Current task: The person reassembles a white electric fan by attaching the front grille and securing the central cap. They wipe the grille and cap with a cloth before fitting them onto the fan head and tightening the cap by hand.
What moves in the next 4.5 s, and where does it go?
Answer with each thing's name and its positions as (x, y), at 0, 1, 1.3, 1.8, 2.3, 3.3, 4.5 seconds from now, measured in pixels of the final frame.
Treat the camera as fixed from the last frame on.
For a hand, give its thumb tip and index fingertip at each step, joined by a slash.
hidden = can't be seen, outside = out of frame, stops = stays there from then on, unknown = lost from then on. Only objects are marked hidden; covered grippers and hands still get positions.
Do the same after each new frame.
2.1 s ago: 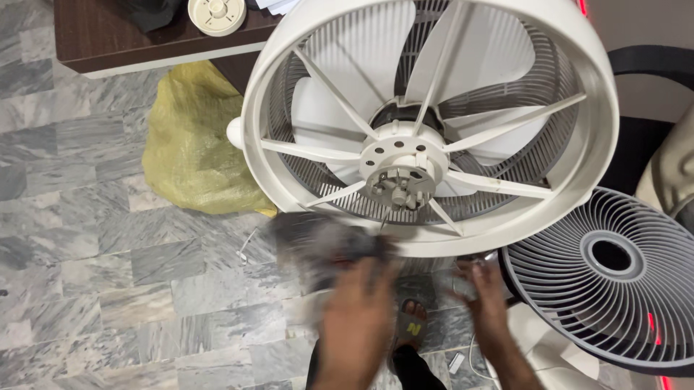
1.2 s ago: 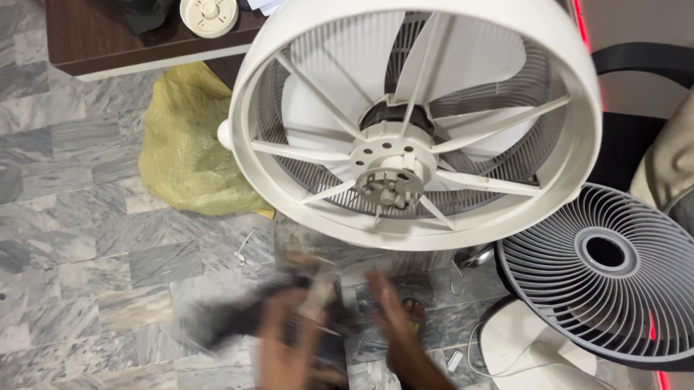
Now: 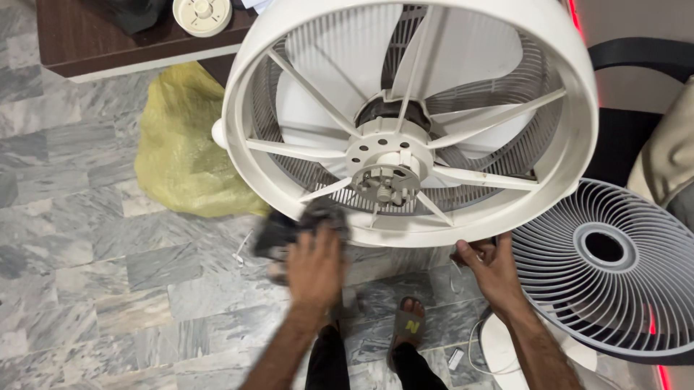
dark grey cloth: (304, 235) (422, 288) (407, 330) (318, 293) (399, 297) (322, 263) (383, 261)
left hand: (347, 260)/(333, 232) (422, 308)/(406, 286) (398, 323)/(386, 308) (311, 274)/(306, 263) (384, 297)/(381, 274) (331, 295)/(309, 251) (406, 298)/(418, 256)
right hand: (464, 243)/(496, 215) (427, 317)/(413, 283) (388, 332)/(382, 301) (396, 318)/(390, 297) (402, 314)/(394, 299) (450, 338)/(437, 325) (457, 343)/(449, 324)

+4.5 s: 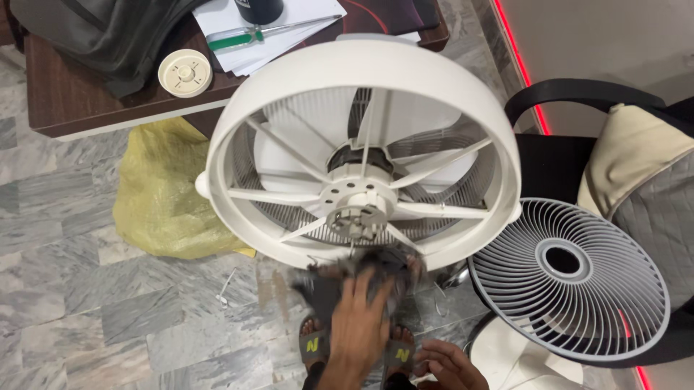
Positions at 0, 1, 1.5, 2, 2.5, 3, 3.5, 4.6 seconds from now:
dark grey cloth: (358, 284) (419, 340) (369, 270) (351, 274) (405, 275) (161, 317) (374, 361) (284, 305)
left hand: (382, 318)/(391, 277) (414, 348)/(407, 318) (395, 284)/(387, 259) (401, 271)/(411, 248) (449, 269)/(449, 234) (199, 316)/(189, 287) (397, 389)/(398, 364) (224, 294)/(197, 271)
right hand: (435, 361)/(427, 343) (441, 349)/(446, 318) (474, 315)/(477, 292) (457, 261)/(458, 265) (461, 262)/(460, 260) (466, 278)/(463, 265) outside/(355, 358) (281, 299)/(289, 269)

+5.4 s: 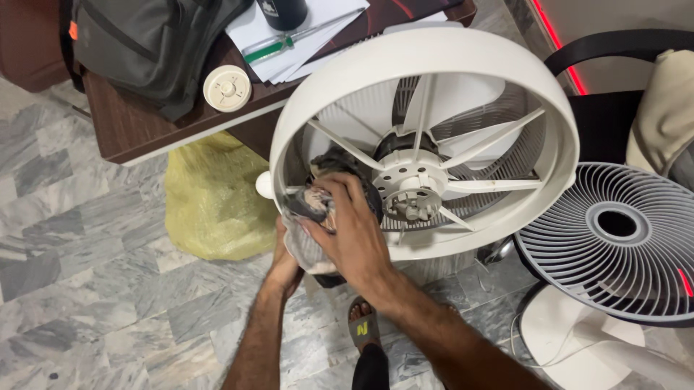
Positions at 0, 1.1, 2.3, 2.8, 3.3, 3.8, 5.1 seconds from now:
dark grey cloth: (323, 217) (313, 231) (330, 264) (362, 309) (338, 251) (391, 276) (570, 363)
white electric fan: (421, 149) (424, 155) (422, 155) (426, 155) (413, 150) (397, 165) (397, 165)
left hand: (305, 224)/(304, 210) (298, 230)/(306, 224) (294, 237)/(308, 231) (363, 341)/(354, 301) (345, 293)/(332, 242) (385, 295)/(360, 264) (516, 340)/(493, 310)
right hand: (304, 224)/(321, 186) (302, 194)/(303, 163) (330, 278)/(325, 240) (388, 302)/(383, 275) (459, 259)/(480, 237) (489, 276)/(477, 261) (501, 355)/(499, 334)

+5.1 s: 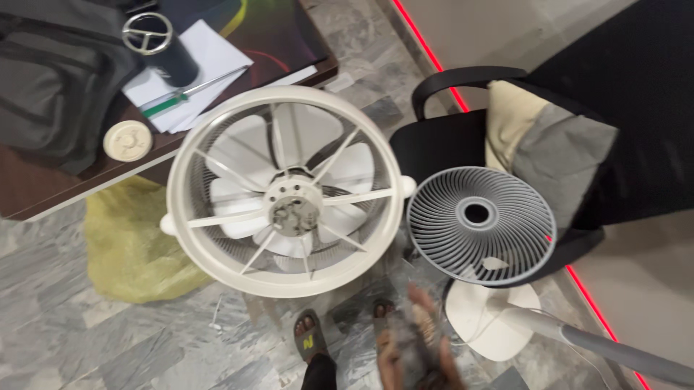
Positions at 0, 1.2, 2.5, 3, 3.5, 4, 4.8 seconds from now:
dark grey cloth: (415, 347) (510, 199) (461, 204) stops
grey spiral fan grille: (478, 220) (521, 240) (327, 270) (298, 232) (294, 224) stops
left hand: (412, 338)/(393, 315) (478, 191)/(448, 188) (228, 300)/(222, 283) (212, 264)/(202, 252) (211, 253)/(201, 245) (213, 255)/(204, 248) (216, 255)/(208, 252)
right hand: (412, 355)/(415, 337) (547, 309)/(532, 306) (453, 239)/(452, 226) (410, 209)/(407, 198) (400, 205)/(404, 197) (399, 204)/(404, 198) (394, 200)/(403, 199)

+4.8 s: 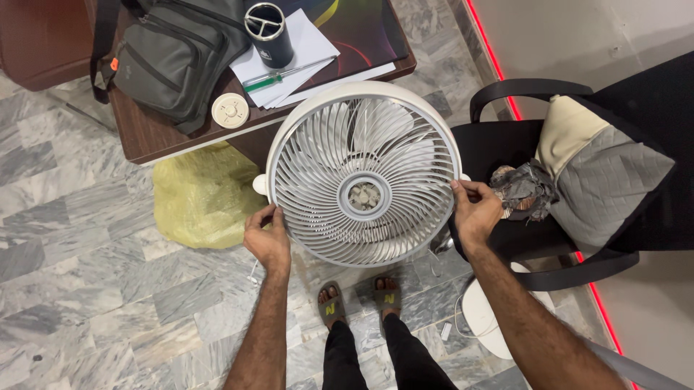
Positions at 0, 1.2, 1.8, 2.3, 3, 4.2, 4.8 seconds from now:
left hand: (280, 209)/(273, 204) (377, 223)/(351, 194) (381, 213)/(359, 182) (380, 215)/(355, 185) (383, 216)/(363, 182) (382, 216)/(363, 181) (388, 207)/(364, 182)
right hand: (454, 181)/(461, 182) (450, 183)/(468, 185) (438, 127)/(449, 105) (438, 113)/(433, 104) stops

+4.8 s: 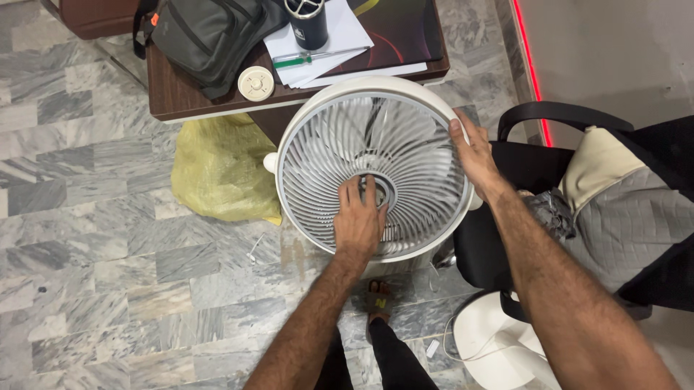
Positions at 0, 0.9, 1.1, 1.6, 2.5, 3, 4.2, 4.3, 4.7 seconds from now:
left hand: (387, 206)/(369, 176) (369, 215)/(379, 180) (378, 216)/(375, 180) (389, 200)/(355, 183) (389, 199)/(347, 188) (389, 203)/(349, 187) (385, 217)/(356, 177) stops
right hand: (456, 123)/(455, 114) (456, 123)/(455, 115) (456, 122)/(455, 115) (455, 123)/(454, 115) (453, 122)/(452, 115) (451, 124)/(451, 115) (443, 126)/(447, 113) stops

